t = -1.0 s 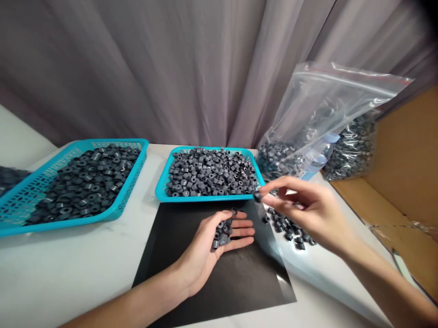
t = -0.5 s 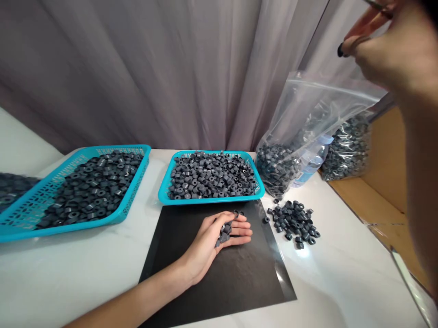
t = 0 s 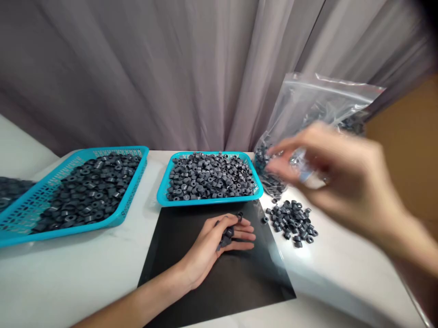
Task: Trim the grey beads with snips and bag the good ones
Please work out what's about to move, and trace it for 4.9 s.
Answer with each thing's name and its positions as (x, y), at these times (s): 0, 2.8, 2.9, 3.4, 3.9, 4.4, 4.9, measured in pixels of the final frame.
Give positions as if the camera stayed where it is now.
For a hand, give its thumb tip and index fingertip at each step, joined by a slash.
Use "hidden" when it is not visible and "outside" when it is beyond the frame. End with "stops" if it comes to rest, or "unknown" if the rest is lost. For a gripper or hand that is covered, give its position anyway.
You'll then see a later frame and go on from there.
small metal snips: hidden (292, 188) (257, 256) (241, 258) (252, 245) (259, 234) (259, 232)
handful of grey beads: (227, 235) (216, 237) (216, 237) (216, 236) stops
left hand: (238, 215)/(249, 225) (218, 210)/(243, 218) (218, 211)/(241, 218) (222, 213)/(240, 218) (224, 215)/(234, 226) (232, 223)/(233, 231) (233, 223)/(235, 229)

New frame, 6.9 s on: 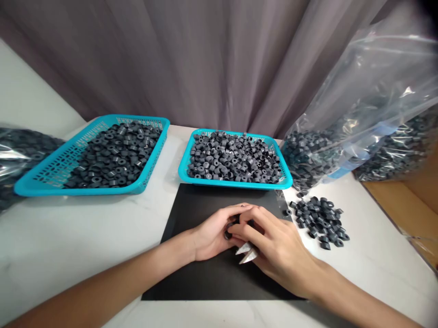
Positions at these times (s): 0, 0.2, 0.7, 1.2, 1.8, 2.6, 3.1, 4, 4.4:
small metal snips: (249, 251) (253, 245) (256, 242) (263, 234) (255, 234) (254, 235) (257, 221) (269, 248) (280, 220)
handful of grey beads: (231, 229) (232, 228) (234, 228) (237, 230) (235, 233) (234, 232) (236, 229) (238, 226) (243, 226)
left hand: (251, 207)/(254, 215) (249, 207)/(253, 215) (253, 209)/(258, 215) (251, 208)/(256, 215) (251, 207)/(247, 220) (247, 197)/(248, 218) (245, 200)/(257, 213) (246, 196)/(259, 218) (250, 201)/(264, 220)
right hand: (248, 235)/(234, 231) (254, 234)/(237, 225) (253, 238)/(241, 238) (256, 227)/(247, 222) (245, 221)/(242, 221) (245, 217)/(241, 216) (249, 216)/(244, 219) (260, 236)/(248, 233) (272, 209)/(258, 204)

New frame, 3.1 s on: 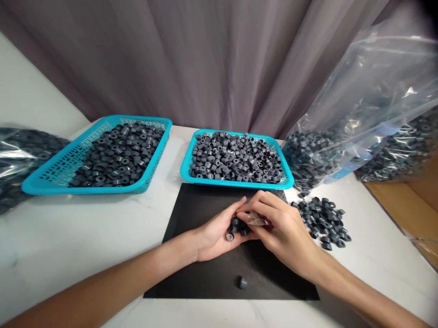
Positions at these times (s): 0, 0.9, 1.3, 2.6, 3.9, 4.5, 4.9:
small metal snips: (258, 220) (270, 247) (281, 219) (274, 237) (269, 210) (282, 222) (285, 222)
left hand: (246, 200)/(258, 213) (247, 195)/(260, 218) (251, 200)/(265, 220) (245, 198)/(260, 211) (251, 200)/(266, 216) (252, 202)/(258, 230) (256, 204)/(255, 246)
right hand: (250, 216)/(246, 218) (261, 235)/(249, 232) (273, 209)/(259, 204) (260, 230)/(253, 219) (261, 210)/(257, 210) (276, 227)/(268, 221) (276, 225)/(265, 222)

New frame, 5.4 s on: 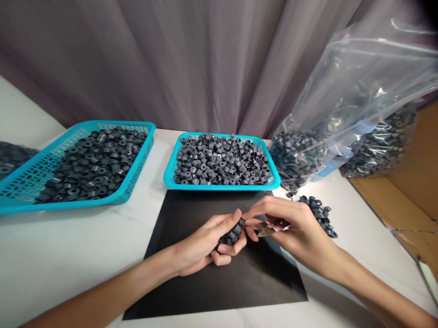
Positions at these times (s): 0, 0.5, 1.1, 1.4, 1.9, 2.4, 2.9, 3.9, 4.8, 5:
small metal snips: (272, 227) (281, 219) (268, 223) (264, 223) (270, 215) (262, 235) (272, 220) (251, 240) (257, 270) (257, 269)
left hand: (243, 212)/(257, 238) (244, 215)/(246, 233) (237, 209)/(243, 231) (240, 211)/(247, 232) (237, 207)/(238, 228) (237, 208)/(236, 228) (237, 208)/(241, 227) (239, 210)/(235, 226) (239, 214)/(244, 231) (240, 214)/(244, 232)
right hand: (260, 223)/(248, 223) (264, 219)/(252, 215) (261, 224)/(249, 223) (254, 225)/(248, 222) (251, 216)/(251, 216) (249, 239)/(239, 235) (249, 224)/(242, 219) (243, 242)/(227, 237) (240, 255)/(237, 247) (241, 252)/(238, 245)

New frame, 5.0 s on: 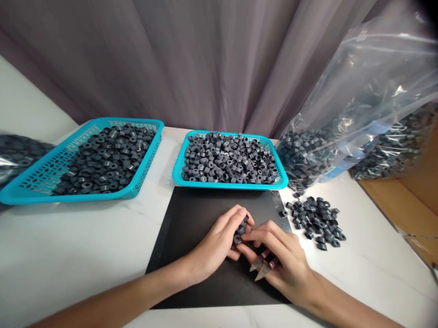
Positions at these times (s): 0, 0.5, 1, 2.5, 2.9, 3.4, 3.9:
small metal snips: (264, 266) (262, 272) (261, 276) (265, 231) (268, 235) (266, 231) (264, 234)
left hand: (247, 211)/(251, 229) (245, 208)/(250, 227) (247, 209)/(252, 230) (412, 38)/(390, 47) outside (251, 143)/(232, 131) (236, 152)/(226, 150)
right hand: (248, 248)/(245, 241) (255, 247)/(245, 247) (258, 251)/(245, 252) (256, 216)/(253, 227) (256, 221)/(261, 235) (253, 219)/(254, 236) (249, 223)/(250, 239)

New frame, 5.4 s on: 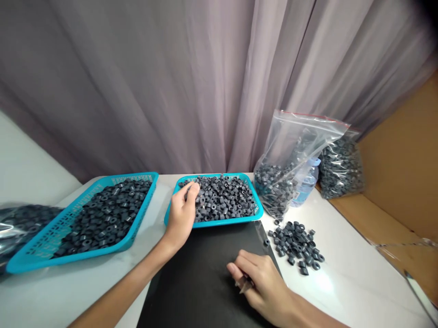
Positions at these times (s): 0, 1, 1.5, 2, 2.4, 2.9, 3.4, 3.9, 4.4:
small metal snips: (246, 283) (239, 291) (236, 295) (246, 266) (245, 249) (251, 240) (246, 242) hidden hidden
handful of grey beads: (189, 193) (224, 256) (212, 267) (219, 271) (221, 269) (219, 269) (214, 273) stops
handful of grey beads: hidden hidden hidden hidden hidden hidden hidden (220, 188) (226, 175)
left hand: (195, 184)/(196, 198) (233, 254)/(229, 251) (221, 266)/(223, 262) (227, 285)/(228, 251) (228, 283)/(233, 250) (223, 267)/(224, 243) (217, 208)/(212, 187) (227, 185)/(225, 190) (236, 170)/(231, 179)
right hand: (233, 268)/(244, 286) outside (232, 281)/(233, 286) (250, 268)/(243, 265) (244, 250)/(232, 243) (245, 240)/(235, 238) (242, 244)/(231, 244) (241, 244)/(232, 251) (241, 245)/(233, 254)

